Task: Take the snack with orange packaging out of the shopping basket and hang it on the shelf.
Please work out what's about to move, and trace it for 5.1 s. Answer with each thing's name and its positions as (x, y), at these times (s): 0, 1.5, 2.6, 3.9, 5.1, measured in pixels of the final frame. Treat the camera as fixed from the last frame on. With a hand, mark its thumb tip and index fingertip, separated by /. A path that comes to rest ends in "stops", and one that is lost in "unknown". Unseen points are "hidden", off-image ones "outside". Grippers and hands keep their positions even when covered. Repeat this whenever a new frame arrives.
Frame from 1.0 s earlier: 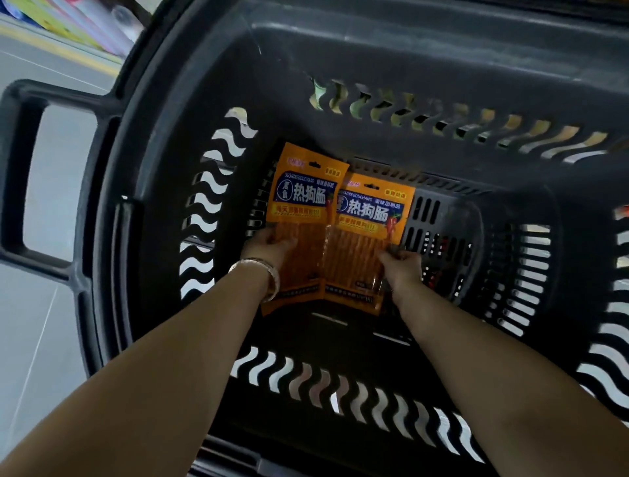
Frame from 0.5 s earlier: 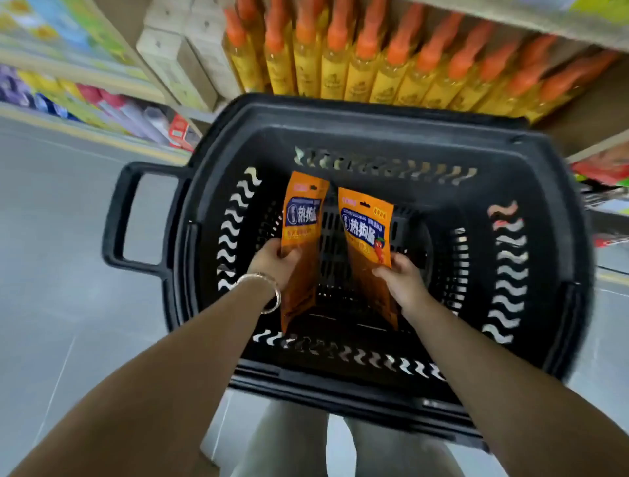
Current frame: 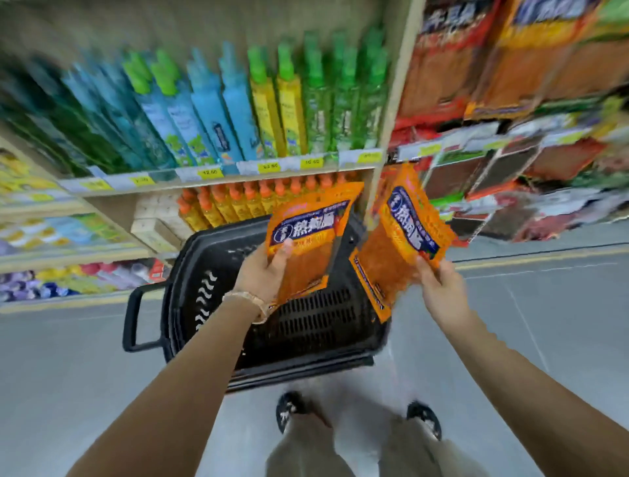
orange hot dog snack packet: (308, 241) outside outside outside outside
orange hot dog snack packet: (400, 241) outside hidden hidden hidden
left hand: (288, 240)/(288, 259) outside outside outside outside
right hand: (415, 257)/(408, 255) outside outside outside outside

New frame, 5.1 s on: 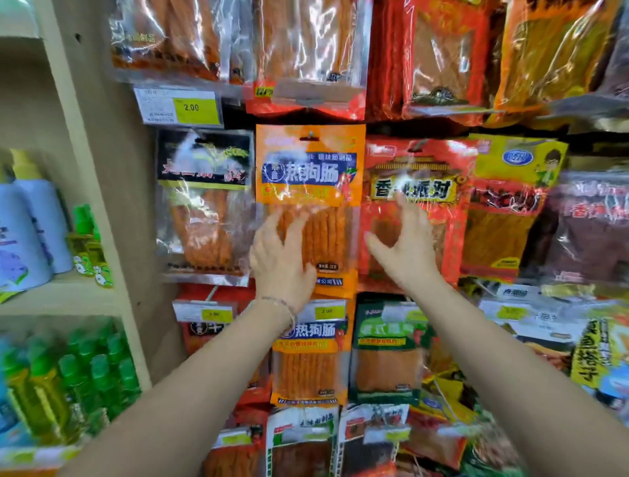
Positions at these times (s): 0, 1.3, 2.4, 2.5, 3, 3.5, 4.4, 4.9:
red spicy snack packet: (415, 212) (433, 219) (420, 219) (420, 221) (423, 213) stops
left hand: (306, 262)/(302, 209) (380, 217)/(353, 193) (379, 206)/(354, 190) (379, 207)/(354, 186) (377, 220)/(353, 185) (370, 235)/(360, 216) (492, 217)/(461, 182) (480, 211)/(459, 184)
right hand: (366, 231)/(396, 191) (451, 197)/(452, 199) (448, 212)/(465, 192) (448, 214)/(465, 194) (426, 227)/(456, 188) (439, 246)/(449, 221) (518, 198)/(516, 193) (531, 199)/(527, 189)

